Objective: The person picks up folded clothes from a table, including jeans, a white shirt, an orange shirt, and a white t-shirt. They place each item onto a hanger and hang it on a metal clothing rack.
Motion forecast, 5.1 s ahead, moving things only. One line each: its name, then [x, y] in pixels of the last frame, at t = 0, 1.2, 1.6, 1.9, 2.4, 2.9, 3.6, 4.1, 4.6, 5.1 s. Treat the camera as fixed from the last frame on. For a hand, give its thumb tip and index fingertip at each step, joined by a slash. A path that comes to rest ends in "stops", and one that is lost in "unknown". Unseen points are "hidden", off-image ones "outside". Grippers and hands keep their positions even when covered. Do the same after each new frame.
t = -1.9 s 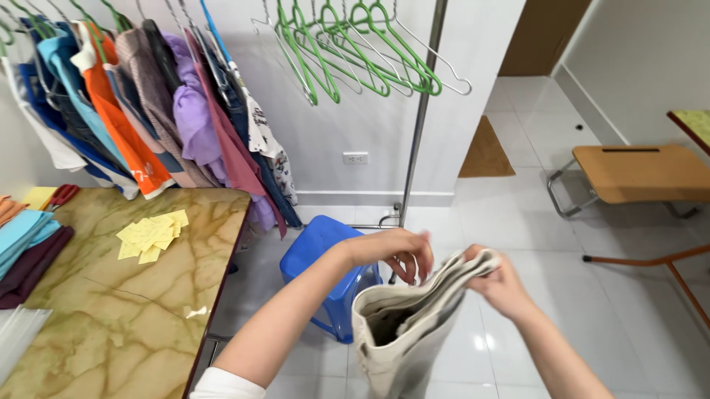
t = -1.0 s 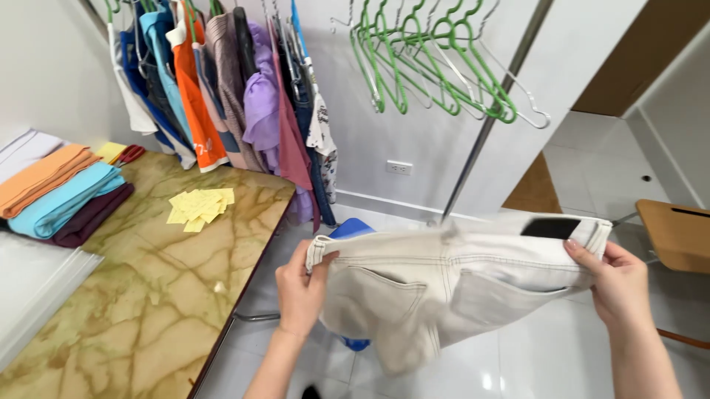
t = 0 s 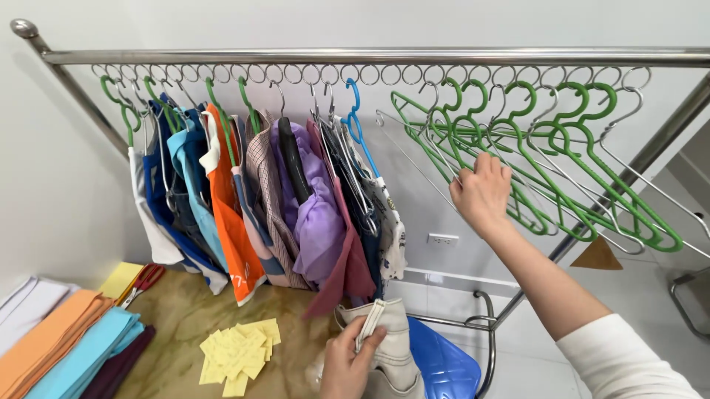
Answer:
cream jeans: [388, 355] outside outside outside outside outside outside outside outside outside
white wire hanger: [435, 150] outside outside outside outside outside outside outside outside outside
left hand: [385, 329]/[386, 322] [435, 378]/[415, 375] outside outside outside outside outside outside outside outside
right hand: [463, 179]/[468, 183] outside outside outside outside [555, 324]/[535, 321] outside outside outside/[537, 397] [540, 384]/[533, 380]

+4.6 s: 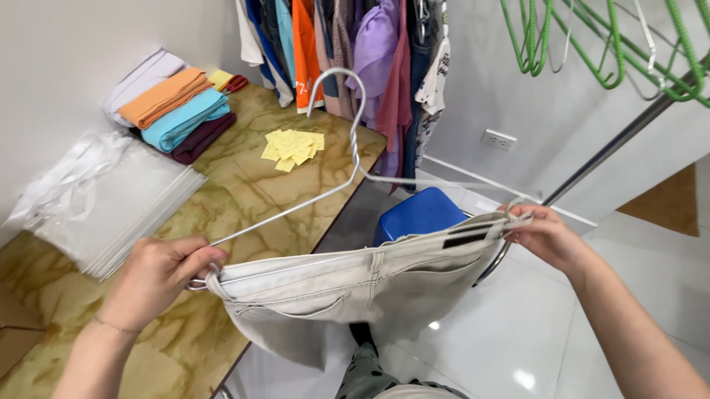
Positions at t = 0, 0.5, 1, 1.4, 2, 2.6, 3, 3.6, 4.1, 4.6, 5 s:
cream jeans: [372, 290] [380, 270] [398, 272] [595, 309] [603, 294] [481, 192] [475, 112] [448, 114] [472, 93] [443, 117] [441, 62]
white wire hanger: [361, 213] [372, 198] [459, 238] outside [677, 228] [487, 66] outside outside outside stops
green plastic hanger: [515, 31] [515, 31] [515, 31] [515, 31] [515, 31] [515, 31] [515, 31] [515, 31] [515, 31] outside [523, 2]
left hand: [221, 253]/[219, 267] [254, 245]/[237, 265] [338, 246]/[298, 260] [465, 279]/[459, 256] [540, 212]/[526, 204] [485, 97]/[494, 106] [472, 64]/[467, 68] [454, 80]/[455, 80] [474, 88]/[462, 53] [474, 41]/[475, 39] [443, 48]/[443, 42]
right hand: [509, 226]/[511, 224] [516, 203]/[512, 199] [502, 237]/[497, 234] outside [702, 272]/outside [494, 132]/[492, 127] outside outside/[460, 4] outside [499, 33]/[493, 42] [516, 41]/[525, 38]

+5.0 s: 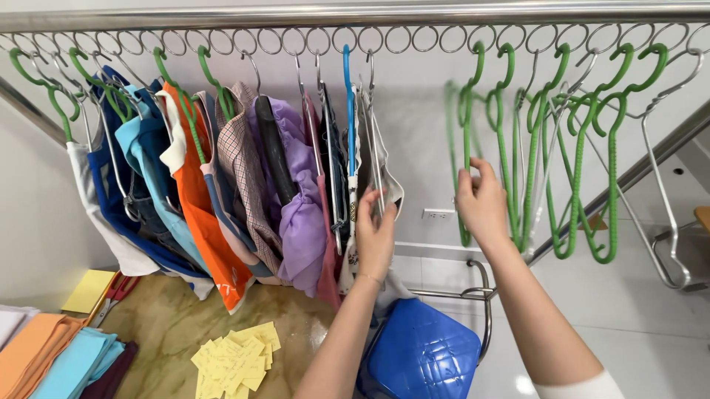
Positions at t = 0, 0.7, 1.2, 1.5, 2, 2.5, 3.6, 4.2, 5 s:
cream jeans: [385, 199] [410, 234] [422, 283] stops
green plastic hanger: [464, 144] [464, 165] stops
left hand: [394, 204]/[387, 191] [416, 263]/[401, 242] [402, 397]/[403, 382] outside outside outside outside outside outside
right hand: [463, 173]/[467, 164] [489, 252]/[491, 226] [501, 366]/[489, 348] outside outside outside outside outside outside

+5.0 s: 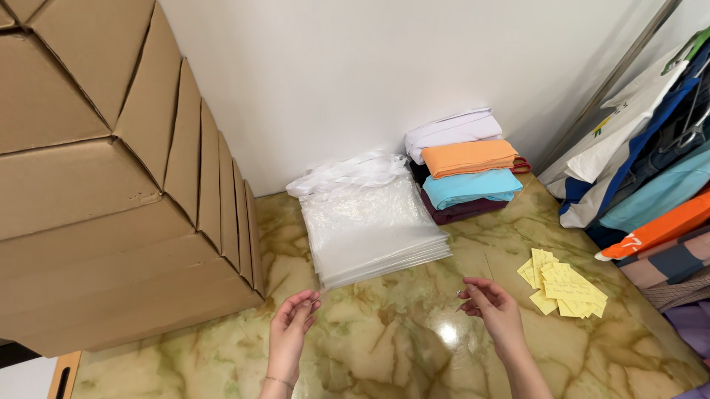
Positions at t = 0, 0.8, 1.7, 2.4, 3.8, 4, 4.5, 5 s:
orange printed t-shirt: [469, 157] [469, 157] [504, 238] outside outside outside outside outside
left hand: [307, 301]/[312, 293] [326, 264]/[330, 259] [406, 283]/[423, 288] outside outside outside outside outside
right hand: [471, 289]/[465, 282] [421, 186]/[441, 166] [513, 266]/[527, 242] outside outside outside outside outside

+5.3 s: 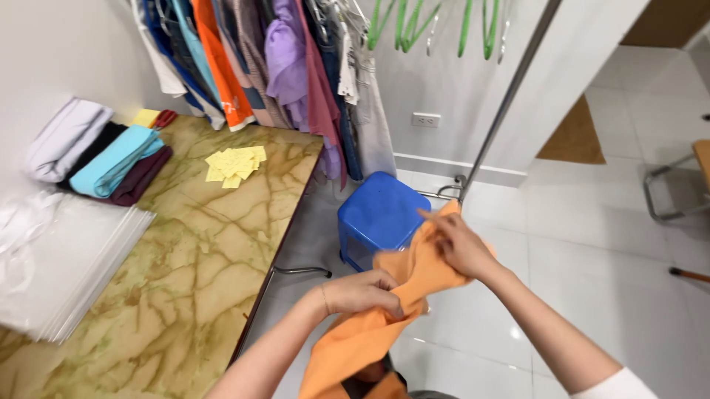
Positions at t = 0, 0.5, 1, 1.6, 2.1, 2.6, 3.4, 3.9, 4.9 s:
orange printed t-shirt: [388, 310] [341, 256] [419, 269] [410, 243] [436, 247] [404, 202] [304, 95] [323, 108] [354, 157]
green plastic hanger: [378, 22] [378, 22] [378, 22] [378, 22] [378, 22] [378, 22] outside outside [406, 152]
left hand: [400, 312]/[395, 315] [297, 222]/[300, 218] [400, 238]/[384, 188] [369, 191]/[377, 168] [408, 191]/[405, 168] [357, 179]/[360, 163] [296, 43]/[303, 57] [315, 44]/[318, 61] [389, 132]/[398, 129]
right hand: [440, 242]/[424, 221] [393, 218]/[385, 209] [384, 210]/[382, 203] [468, 185]/[459, 174] [428, 156]/[433, 181] [412, 141]/[423, 159] [408, 15]/[418, 18] [405, 73]/[413, 76] [451, 230]/[450, 234]

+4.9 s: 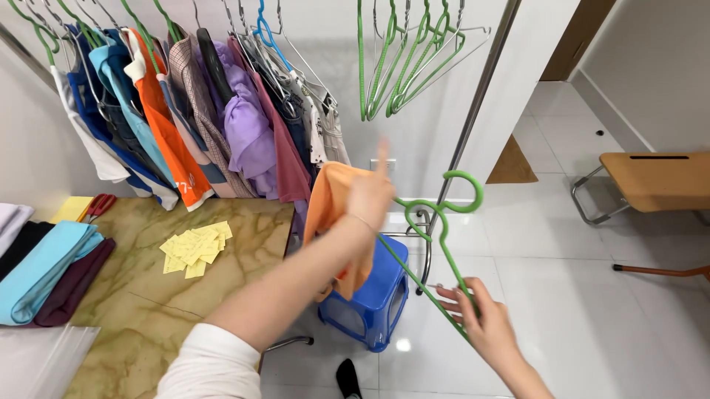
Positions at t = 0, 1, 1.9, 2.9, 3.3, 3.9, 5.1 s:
orange printed t-shirt: [338, 227] [370, 242] [429, 262] [350, 218] [323, 114] [340, 121] [346, 133]
green plastic hanger: [427, 244] [472, 176] [477, 202] [337, 116] [297, 27] [293, 26] [305, 41]
left hand: [371, 198]/[379, 193] [375, 173]/[349, 174] [356, 194]/[348, 195] [372, 147]/[367, 126] [341, 156]/[323, 135] [313, 122]/[320, 114] [310, 250]/[313, 241]
right hand: [458, 294]/[457, 298] [429, 259]/[444, 240] [531, 246]/[524, 238] [378, 207]/[375, 194] [356, 127]/[348, 112] [342, 103]/[340, 82] [418, 229]/[411, 227]

